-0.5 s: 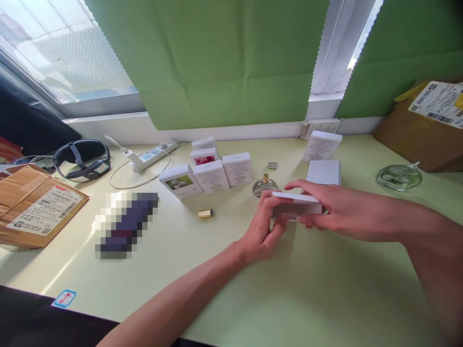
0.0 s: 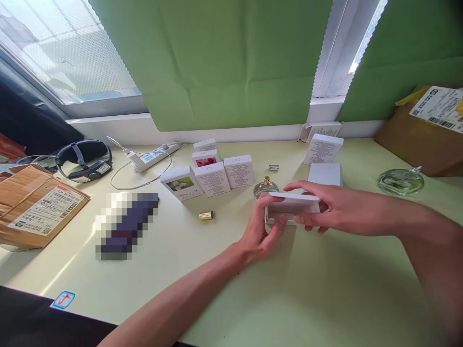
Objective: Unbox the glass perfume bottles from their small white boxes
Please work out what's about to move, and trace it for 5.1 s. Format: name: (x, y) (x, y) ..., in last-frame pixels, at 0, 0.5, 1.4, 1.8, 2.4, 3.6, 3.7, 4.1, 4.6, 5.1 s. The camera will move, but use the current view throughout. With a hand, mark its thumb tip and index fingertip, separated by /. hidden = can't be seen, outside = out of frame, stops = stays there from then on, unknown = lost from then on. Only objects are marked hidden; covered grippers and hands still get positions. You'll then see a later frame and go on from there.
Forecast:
white perfume box with open flap: (292, 207) (295, 219) (294, 219) (295, 218) (277, 205) (281, 213) (281, 213) (281, 213) (281, 213) (282, 202)
round glass perfume bottle with gold sprayer: (266, 189) (266, 189) (264, 191) (265, 191) (305, 158) (309, 200) (308, 201) (300, 193) (301, 184) (309, 172)
gold bottle cap: (206, 216) (206, 216) (206, 216) (206, 216) (206, 216) (294, 182) (295, 183) (288, 176) (293, 164) (305, 151)
left hand: (285, 220)/(282, 203) (289, 234)/(285, 213) (290, 231)/(284, 209) (288, 227)/(284, 206) (268, 192)/(259, 176) (295, 187)/(301, 181) (299, 188)/(303, 180) (296, 161)/(305, 170) (277, 186)/(272, 183) (272, 195)/(268, 188)
right hand: (299, 221)/(282, 197) (323, 225)/(289, 196) (271, 201)/(263, 180) (270, 203)/(271, 170) (311, 163)/(327, 127) (314, 200)/(297, 166) (313, 201)/(296, 165) (307, 194)/(293, 159) (310, 185)/(301, 150) (317, 174)/(316, 139)

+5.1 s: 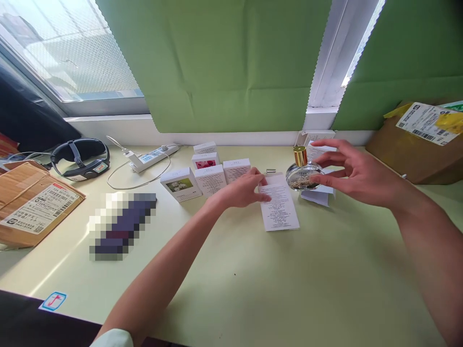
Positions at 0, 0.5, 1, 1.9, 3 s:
white perfume box with open flap: (279, 204) (281, 196) (284, 201) (264, 227) (250, 233)
round glass perfume bottle with gold sprayer: (304, 175) (314, 157) (313, 161) (284, 187) (281, 189)
gold bottle cap: (300, 156) (322, 130) (318, 134) (284, 174) (283, 178)
left hand: (269, 197)/(265, 191) (274, 189)/(271, 187) (277, 195)/(276, 195) (261, 206)/(258, 212) (236, 159)/(237, 147)
right hand: (311, 178)/(310, 146) (321, 165)/(333, 123) (321, 169)/(330, 128) (287, 189)/(283, 179) (379, 186)/(382, 178)

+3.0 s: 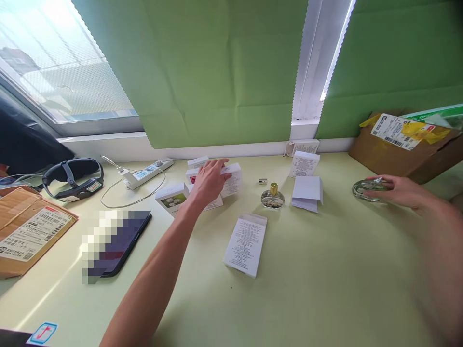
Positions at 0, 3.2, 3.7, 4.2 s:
white box with green flower picture: (171, 200) (181, 194) (165, 185) (187, 176)
closed white box with printed text: (231, 180) (243, 187) stops
left hand: (228, 173)/(229, 161) (177, 198)/(176, 193) (169, 186)/(154, 188) (215, 156)/(213, 139)

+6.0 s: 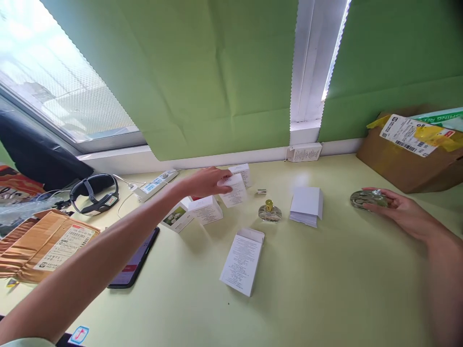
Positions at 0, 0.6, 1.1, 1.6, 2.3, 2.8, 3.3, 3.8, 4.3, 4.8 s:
white perfume box with open flap: (242, 262) (242, 262) (242, 262) (242, 262) (242, 262) (226, 264) (247, 266) stops
folded white cardboard insert: (306, 205) (306, 205) (306, 205) (323, 186) (323, 231) stops
closed white box with printed text: (206, 210) (206, 210) (206, 210) (206, 210) (206, 210) (206, 210) (206, 210) (210, 210) (223, 208) (235, 214)
closed white box with printed text: (234, 191) (280, 176) (282, 178) stops
left hand: (234, 191)/(230, 183) (279, 174)/(274, 169) (306, 188)/(307, 170) (302, 185)/(310, 178) (294, 276)/(301, 242) (225, 286)/(205, 251) (237, 291)/(238, 249) (204, 215)/(206, 196) (213, 207)/(221, 196) (201, 207)/(198, 190)

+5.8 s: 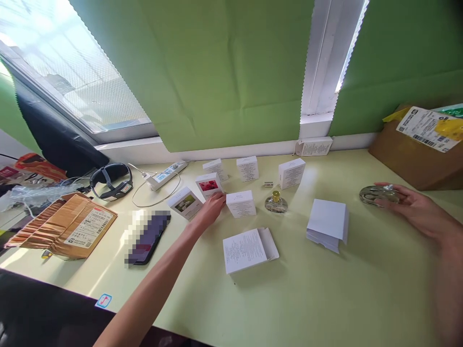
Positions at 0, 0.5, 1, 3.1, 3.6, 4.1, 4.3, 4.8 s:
round glass perfume bottle with silver sprayer: (378, 195) (378, 195) (378, 195) (297, 221) (296, 218) stops
closed white box with printed text: (241, 203) (241, 203) (237, 201) (209, 195) stops
left hand: (226, 203)/(231, 203) (219, 207)/(227, 206) (229, 200)/(229, 192) (262, 184)/(272, 184) (272, 193)/(282, 188) (274, 201)/(286, 193) (278, 207)/(284, 207) (279, 210)/(285, 210)
right hand: (374, 201)/(374, 184) (376, 201)/(374, 185) (375, 200)/(374, 184) (291, 226)/(285, 215) (289, 222)/(285, 216) unknown

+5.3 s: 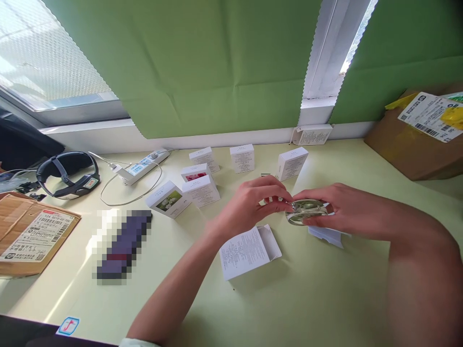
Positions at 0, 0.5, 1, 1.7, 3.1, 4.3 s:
round glass perfume bottle with silver sprayer: (307, 212) (308, 213) (306, 209) (299, 215) (299, 213) (319, 196)
left hand: (294, 209)/(296, 208) (297, 216)/(294, 209) (293, 205)/(296, 199) (297, 214)/(304, 190) (295, 211)/(309, 198) (262, 188)/(269, 178)
right hand: (302, 221)/(289, 205) (302, 220)/(287, 206) (301, 216)/(289, 207) (291, 226)/(272, 215) (292, 221)/(273, 211) (314, 201)/(301, 190)

